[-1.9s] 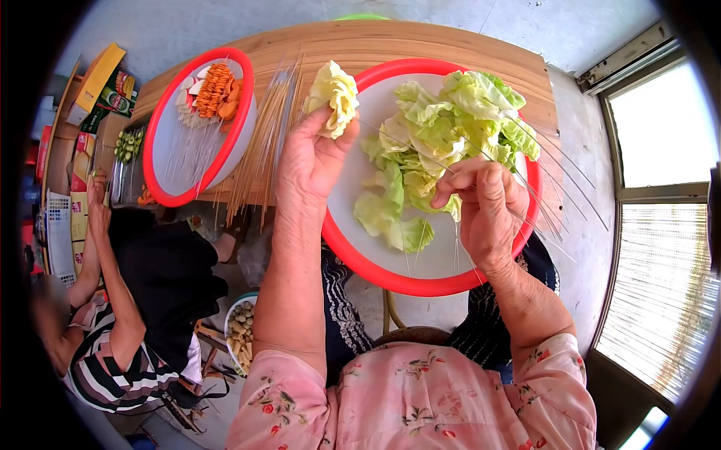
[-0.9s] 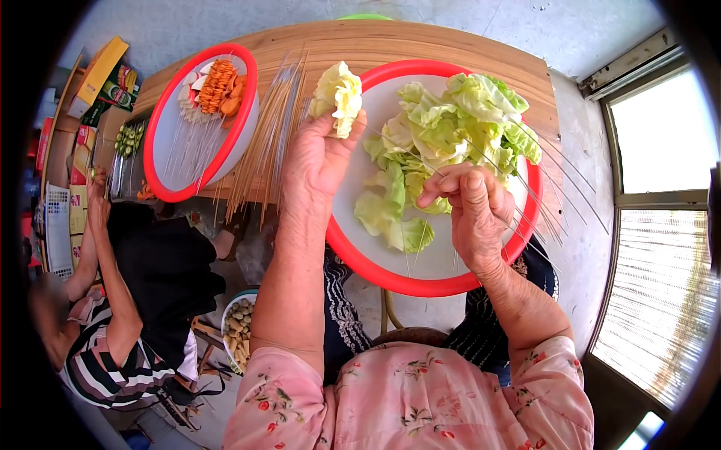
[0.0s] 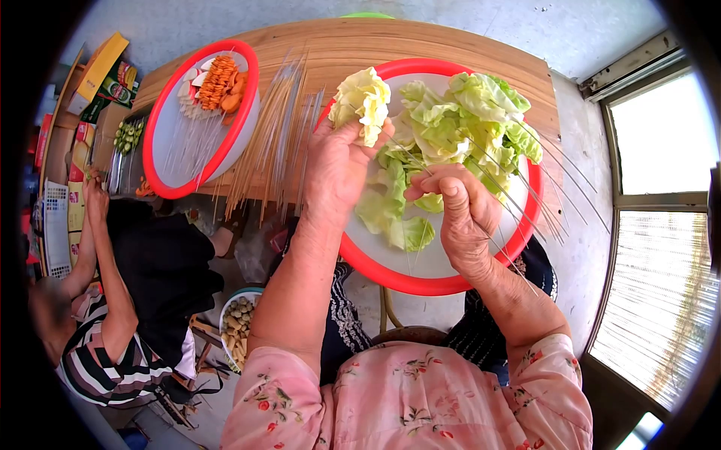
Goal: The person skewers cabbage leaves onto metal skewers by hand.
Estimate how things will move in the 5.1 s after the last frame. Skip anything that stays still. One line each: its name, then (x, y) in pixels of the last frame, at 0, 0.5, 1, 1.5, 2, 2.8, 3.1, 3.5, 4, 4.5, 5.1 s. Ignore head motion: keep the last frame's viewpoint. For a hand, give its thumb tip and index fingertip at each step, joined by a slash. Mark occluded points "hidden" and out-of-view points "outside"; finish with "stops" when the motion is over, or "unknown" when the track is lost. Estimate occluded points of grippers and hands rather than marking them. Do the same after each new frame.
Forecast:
large pale yellow cabbage leaf: (360, 103) (360, 101) (368, 100) (366, 99) (373, 97) (391, 110) (421, 129) (445, 137) (456, 140) stops
thin metal skewer: (471, 217) (471, 217) (475, 215) (472, 214) (474, 178) (469, 160) (475, 168) (500, 170) (509, 164) stops
left hand: (359, 113)/(361, 95) (358, 108)/(355, 90) (366, 110)/(361, 94) (362, 105)/(360, 88) (380, 112)/(377, 86) (395, 128)/(389, 103) (420, 141)/(419, 126) (370, 171)/(376, 163) (374, 205)/(376, 192) (371, 193)/(381, 185) (389, 179)/(401, 175)
right hand: (448, 179)/(424, 185) (456, 179)/(430, 183) (456, 172)/(431, 180) (455, 179)/(431, 183) (472, 151)/(434, 165) (487, 144)/(453, 157) (490, 151)/(453, 161) (518, 157)/(478, 160) (526, 151)/(488, 155) stops

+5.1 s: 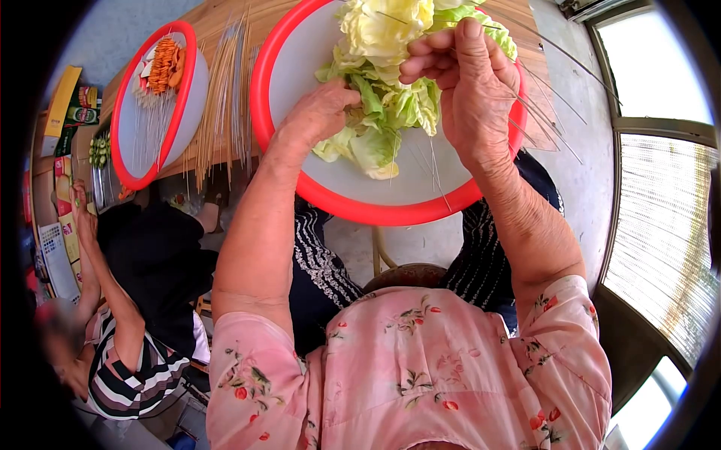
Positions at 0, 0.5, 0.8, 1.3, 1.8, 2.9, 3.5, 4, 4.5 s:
large pale yellow cabbage leaf: (385, 26) (386, 28) (391, 32) (388, 29) (390, 29) (400, 29) (376, 5) stops
thin metal skewer: (463, 44) (464, 47) (468, 47) (460, 50) (465, 51) (470, 56) (451, 77) (431, 111) (440, 99)
small pale cabbage leaf piece: hidden hidden hidden (321, 93) (314, 69) (330, 108) (311, 51) (325, 48) (338, 49)
small pale cabbage leaf piece: hidden hidden hidden hidden (339, 105) hidden (348, 48) (351, 52) (362, 55)
left hand: (345, 107)/(358, 100) (357, 124)/(345, 111) (341, 127)/(338, 120) (304, 93)/(309, 87) (316, 78)/(326, 69) (324, 103)/(325, 96) (304, 50)/(316, 39) (318, 47)/(328, 35) (331, 51)/(348, 29)
right hand: (474, 25)/(434, 41) (474, 25)/(433, 44) (476, 23)/(443, 38) (468, 26)/(430, 47) (475, 26)/(433, 46) (480, 30)/(439, 50) (404, 40)/(390, 40) (367, 65)/(369, 45) (387, 56)/(388, 38)

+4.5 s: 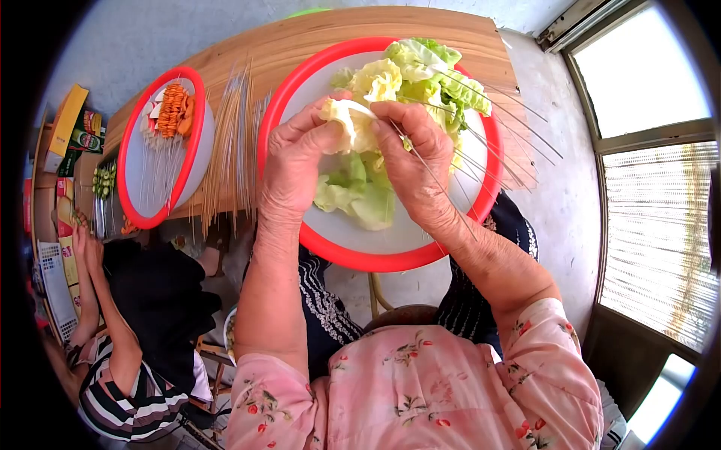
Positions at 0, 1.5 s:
large pale yellow cabbage leaf: (376, 82) (326, 113)
thin metal skewer: (422, 161) (402, 143)
small pale cabbage leaf piece: (339, 121) (258, 111)
small pale cabbage leaf piece: (358, 125) (273, 112)
left hand: (335, 125)/(347, 104) (259, 108)/(259, 101)
right hand: (379, 126)/(379, 111) (415, 124)/(382, 139)

